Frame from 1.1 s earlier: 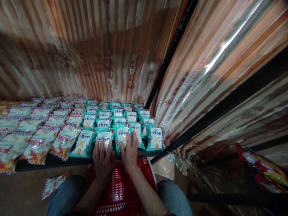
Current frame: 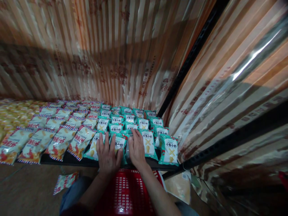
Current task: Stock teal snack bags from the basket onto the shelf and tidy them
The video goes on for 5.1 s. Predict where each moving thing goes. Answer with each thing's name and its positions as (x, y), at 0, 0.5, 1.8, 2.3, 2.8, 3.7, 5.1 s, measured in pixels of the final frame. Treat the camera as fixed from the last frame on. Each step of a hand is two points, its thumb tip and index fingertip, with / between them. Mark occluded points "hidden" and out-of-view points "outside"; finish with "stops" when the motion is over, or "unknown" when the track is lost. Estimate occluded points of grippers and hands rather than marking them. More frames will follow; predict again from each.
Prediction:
teal snack bag: (170, 151) (170, 151) (170, 151) (170, 151) (170, 151) (162, 148) (163, 149)
left hand: (120, 149)/(116, 136) (123, 140)/(119, 129) (148, 130)/(145, 122) (147, 131)/(145, 123) (148, 147)/(147, 139) (163, 153)/(159, 140) (162, 153)/(157, 139)
right hand: (130, 138)/(130, 129) (122, 116)/(121, 118) (148, 118)/(145, 117) (149, 120)/(147, 117) (151, 139)/(149, 133) (172, 142)/(171, 135) (173, 134)/(173, 129)

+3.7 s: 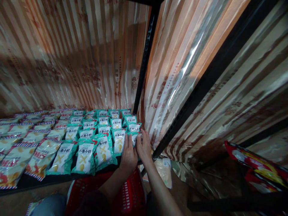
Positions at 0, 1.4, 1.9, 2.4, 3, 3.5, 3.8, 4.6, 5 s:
left hand: (134, 147)/(130, 136) (130, 148)/(126, 136) (132, 136)/(125, 127) (133, 132)/(127, 125) (106, 153)/(107, 142) (90, 154)/(81, 144) (86, 153)/(76, 145) (89, 156)/(80, 145) (99, 165)/(103, 152)
right hand: (139, 135)/(140, 129) (139, 128)/(142, 123) (142, 116)/(138, 118) (140, 115)/(136, 118) (111, 147)/(109, 141) (102, 151)/(104, 142) (103, 153)/(105, 143) (104, 156)/(105, 145) (107, 151)/(109, 142)

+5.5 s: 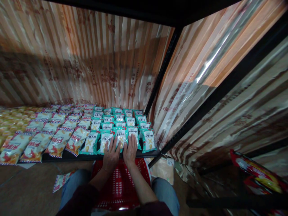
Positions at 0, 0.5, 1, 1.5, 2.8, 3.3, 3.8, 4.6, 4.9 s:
left hand: (118, 150)/(121, 143) (118, 150)/(122, 142) (121, 151)/(125, 143) (149, 144)/(144, 136) (141, 127)/(137, 125) unknown
right hand: (127, 143)/(128, 136) (133, 144)/(132, 136) (136, 144)/(138, 135) (153, 137)/(155, 132) unknown

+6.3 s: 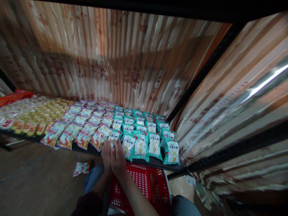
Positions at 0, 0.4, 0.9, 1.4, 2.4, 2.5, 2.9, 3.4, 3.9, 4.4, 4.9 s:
left hand: (111, 150)/(109, 142) (111, 148)/(110, 140) (123, 153)/(121, 143) (127, 154)/(125, 144) (131, 150)/(131, 141) (131, 150)/(131, 140) (136, 162)/(142, 153) (143, 164)/(143, 152) (141, 160)/(142, 149) (140, 160)/(145, 150) (152, 159)/(155, 149)
right hand: (109, 150)/(108, 140) (113, 147)/(111, 138) (132, 150)/(134, 140) (130, 150)/(132, 141) (144, 149)/(146, 141) (144, 149)/(145, 142) (143, 151)/(145, 143) (146, 150)/(146, 144) (147, 151)/(146, 144) (153, 151)/(154, 143) (156, 150)/(157, 143)

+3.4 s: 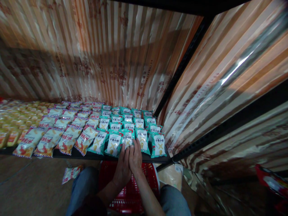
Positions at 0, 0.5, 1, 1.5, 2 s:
left hand: (130, 161)/(129, 149) (129, 157)/(129, 146) (128, 157)/(132, 146) (140, 155)/(142, 144) (134, 156)/(137, 146)
right hand: (133, 147)/(133, 140) (134, 147)/(134, 140) (140, 147)/(141, 139) (143, 145)/(144, 138) (139, 149)/(140, 140)

